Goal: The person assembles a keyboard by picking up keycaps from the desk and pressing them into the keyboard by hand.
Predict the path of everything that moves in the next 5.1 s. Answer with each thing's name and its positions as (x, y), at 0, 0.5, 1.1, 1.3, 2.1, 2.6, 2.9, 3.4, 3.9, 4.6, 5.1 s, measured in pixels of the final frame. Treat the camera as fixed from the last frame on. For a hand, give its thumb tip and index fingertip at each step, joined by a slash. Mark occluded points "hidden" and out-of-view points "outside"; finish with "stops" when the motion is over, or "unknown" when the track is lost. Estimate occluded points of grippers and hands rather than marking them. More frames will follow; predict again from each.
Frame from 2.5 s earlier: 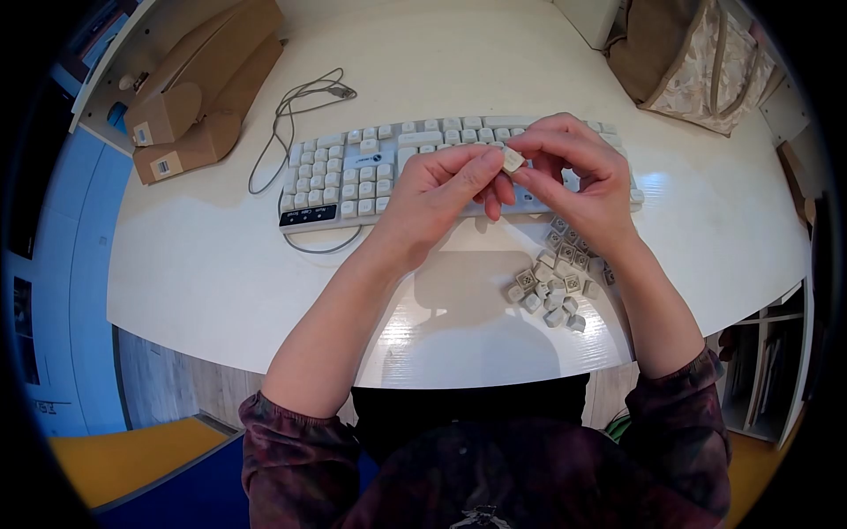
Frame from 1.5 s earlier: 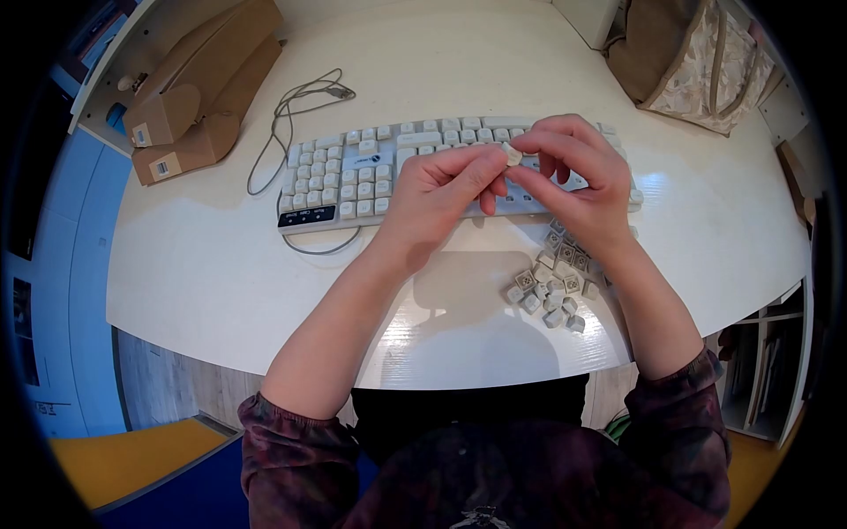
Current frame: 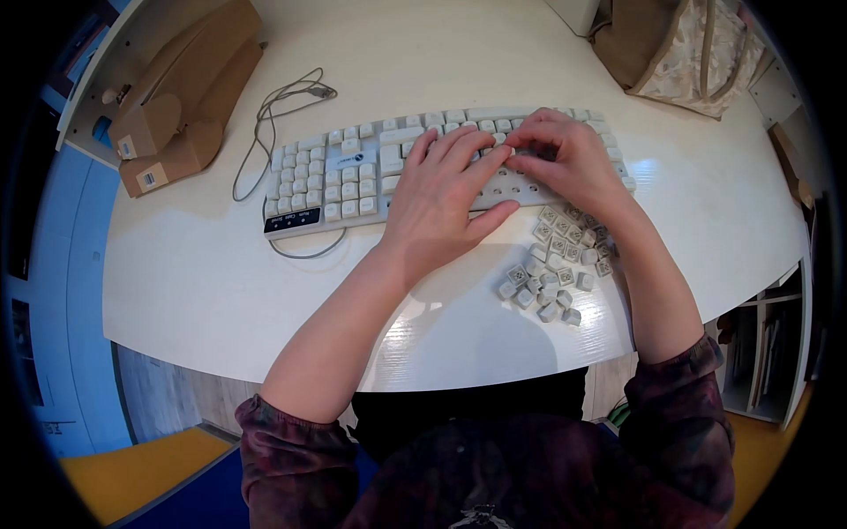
white keycap: (506, 288) (506, 288) (506, 288) (506, 288) (509, 258) (511, 238) (516, 195) (524, 186) (526, 188) (522, 186) (529, 201)
left hand: (505, 207)/(503, 150) (506, 206)/(504, 149) (504, 202)/(499, 152) (505, 202)/(500, 154) (507, 279)/(512, 242) (507, 256)/(519, 233) (503, 212)/(517, 180) (504, 202)/(511, 174) (505, 205)/(513, 177) (509, 200)/(515, 174) (516, 195)/(513, 159)
right hand: (514, 158)/(512, 144) (515, 158)/(513, 148) (515, 160)/(511, 151) (519, 167)/(516, 157) (560, 144)/(548, 133) (547, 170)/(534, 158) (537, 199)/(522, 169) (534, 200)/(530, 173) (535, 204)/(532, 175) (530, 197)/(531, 173) (529, 215)/(527, 185)

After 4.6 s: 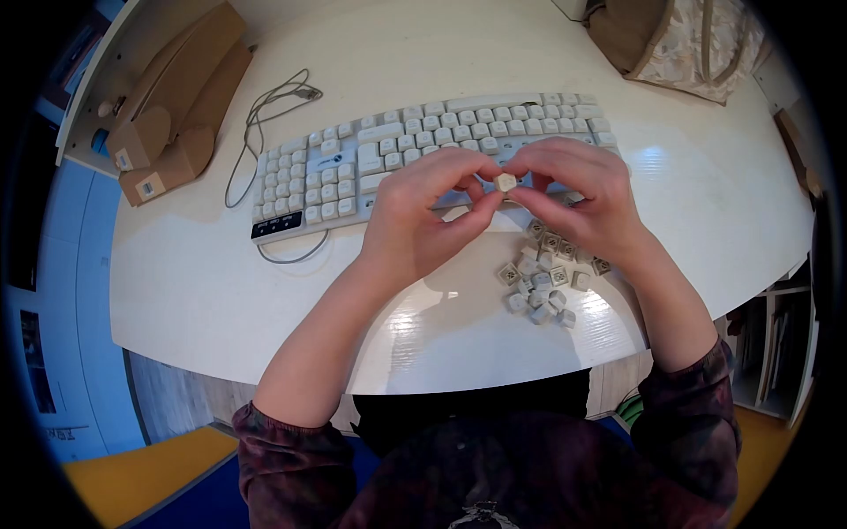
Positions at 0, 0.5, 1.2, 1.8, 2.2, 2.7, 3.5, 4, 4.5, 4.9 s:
white keycap: (506, 183) (512, 199) (515, 138) (506, 148) (508, 143) (504, 143) (503, 144) (500, 148) (484, 144) (484, 144)
white keycap: (508, 274) (508, 274) (508, 274) (508, 274) (508, 274) (508, 274) (508, 274) (508, 274) (508, 274) (526, 254)
left hand: (492, 198)/(496, 170) (498, 193)/(495, 154) (493, 204)/(497, 159) (499, 209)/(499, 148) (496, 209)/(500, 145) (495, 208)/(495, 144) (494, 206)/(496, 146) (496, 203)/(495, 153) (513, 288)/(526, 252) (519, 267)/(523, 246)
right hand: (513, 194)/(513, 168) (512, 214)/(508, 182) (522, 149)/(521, 128) (511, 155)/(509, 140) (512, 150)/(510, 139) (509, 149)/(509, 138) (513, 153)/(509, 140) (528, 161)/(514, 145) (556, 167)/(546, 158) (547, 173)/(536, 166)

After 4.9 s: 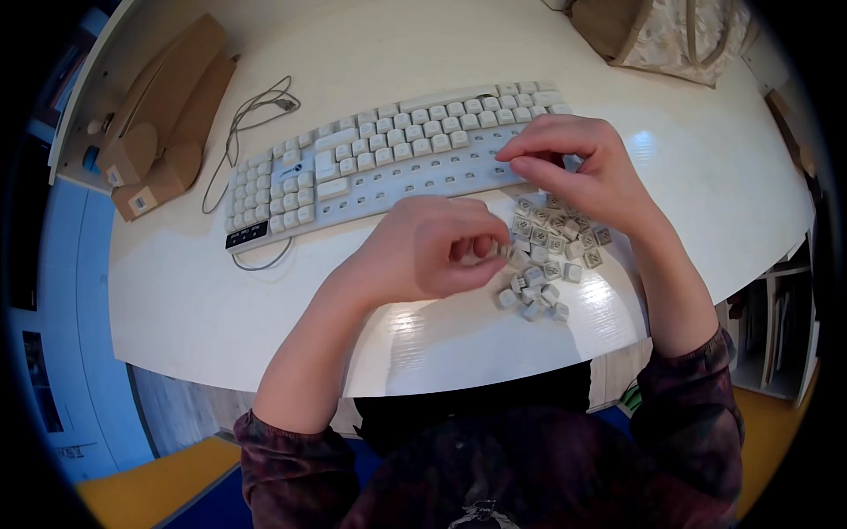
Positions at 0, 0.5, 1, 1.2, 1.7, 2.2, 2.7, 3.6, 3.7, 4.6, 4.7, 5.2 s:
white keyboard: (392, 160) (392, 160) (392, 160) (392, 160) (392, 160) (392, 160) (378, 169) stops
white keycap: (504, 251) (482, 167) (483, 172) (485, 171) (493, 199) (501, 124) (477, 143) (475, 142) (475, 143) (480, 145) (480, 145) (473, 142)
left hand: (494, 265)/(498, 243) (461, 161)/(477, 189) (464, 161)/(475, 194) (465, 167)/(478, 182) (474, 194)/(469, 212) (457, 196)/(454, 176) (459, 209)/(451, 186) (475, 201)/(463, 135) (474, 202)/(462, 136) (484, 199)/(470, 154) (485, 201)/(472, 155) (497, 253)/(518, 222)
right hand: (517, 164)/(506, 157) (498, 183)/(481, 150) (489, 186)/(481, 157) (485, 186)/(487, 159) (497, 207)/(477, 186) (503, 132)/(498, 116) (479, 149)/(478, 136) (482, 144)/(480, 136) (482, 147)/(480, 137) (498, 152)/(491, 140) (499, 152)/(490, 141) (518, 123)/(508, 114)

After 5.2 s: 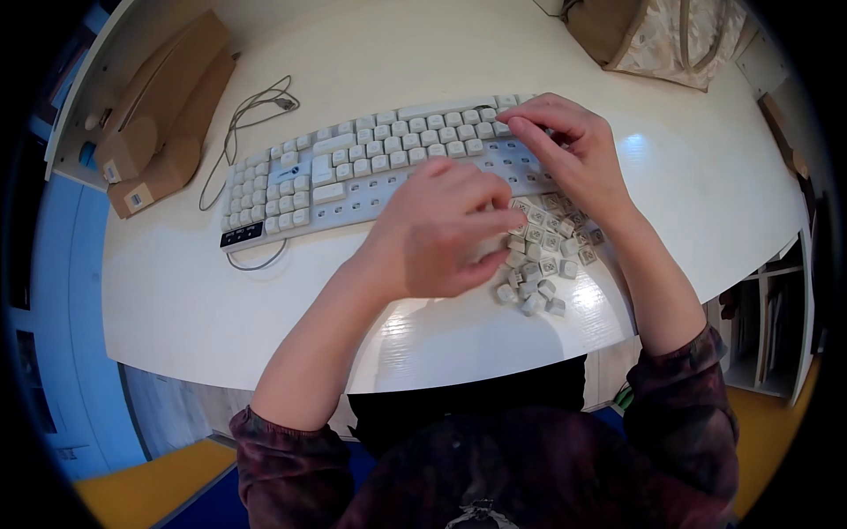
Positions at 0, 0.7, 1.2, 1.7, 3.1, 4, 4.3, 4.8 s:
white keycap: (515, 259) (512, 243) (483, 167) (486, 163) (482, 170) (479, 172) (477, 171) (472, 162)
left hand: (492, 251)/(512, 221) (496, 251)/(509, 233) (461, 178)/(467, 160) (465, 183)/(469, 151) (464, 167)/(467, 162) (467, 168)/(465, 166) (469, 177)/(467, 176) (458, 169)/(462, 169)
right hand: (513, 127)/(504, 118) (502, 138)/(494, 129) (493, 185)/(481, 160) (489, 184)/(487, 150) (489, 188)/(479, 156) (493, 184)/(471, 156) (495, 184)/(472, 154) (485, 179)/(482, 151)

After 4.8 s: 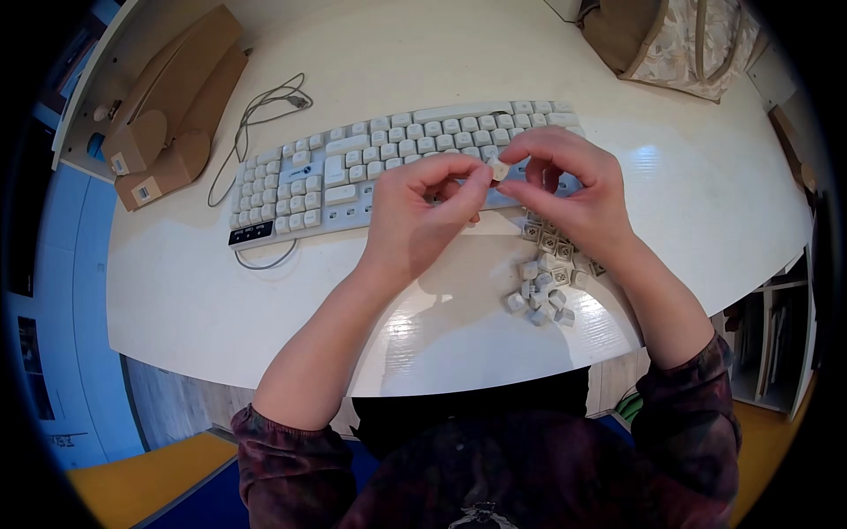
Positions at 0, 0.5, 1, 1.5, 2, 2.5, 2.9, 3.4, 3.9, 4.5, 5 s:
white keycap: (496, 169) (518, 129) (503, 151) (510, 146) (508, 150) (514, 149) (511, 150) (516, 153) (519, 151) (512, 155) (544, 152)
left hand: (483, 176)/(485, 176) (478, 188)/(471, 140) (500, 211)/(494, 145) (503, 209)/(503, 144) (501, 206)/(499, 149) (503, 208)/(504, 145) (499, 209)/(502, 149) (505, 208)/(504, 147) (507, 207)/(507, 147) (508, 205)/(507, 152) (520, 218)/(543, 183)
right hand: (509, 187)/(507, 159) (526, 142)/(523, 120) (513, 157)/(509, 138) (515, 157)/(515, 141) (515, 155)/(515, 142) (520, 154)/(518, 140) (516, 155)/(516, 143) (519, 154)/(520, 142) (521, 155)/(522, 141) (528, 141)/(525, 133) (563, 169)/(554, 159)

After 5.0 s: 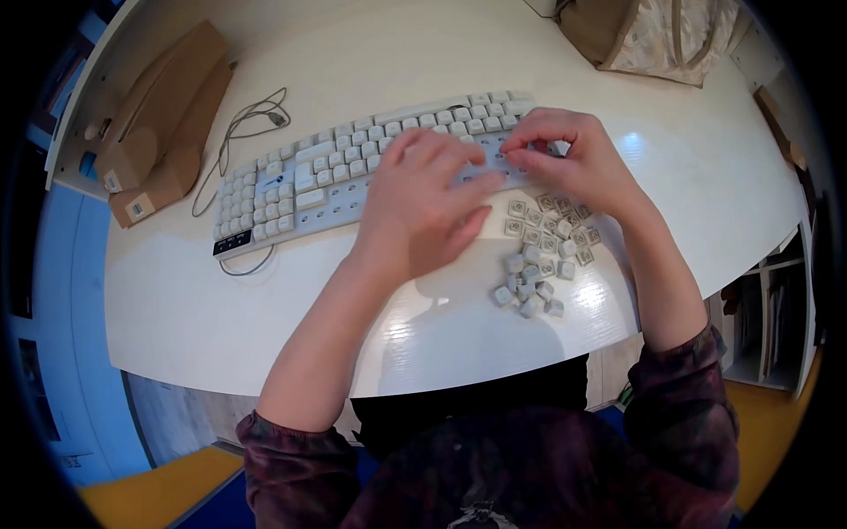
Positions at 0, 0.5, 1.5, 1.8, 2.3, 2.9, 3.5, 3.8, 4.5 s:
white keycap: (513, 227) (515, 214) (492, 163) (494, 165) (499, 177) (507, 129) (495, 147) stops
left hand: (477, 211)/(495, 174) (509, 226)/(515, 211) (485, 169)/(494, 153) (483, 168)/(495, 157) (486, 172)/(499, 180) (475, 199)/(473, 177) (489, 201)/(479, 174) (506, 203)/(501, 147) (508, 198)/(501, 149)
right hand: (517, 159)/(507, 150) (526, 133)/(519, 124) (511, 173)/(502, 148) (509, 176)/(502, 150) (508, 190)/(497, 162) (514, 142)/(506, 122) (508, 154)/(503, 138) (511, 153)/(505, 136) (524, 151)/(517, 140)

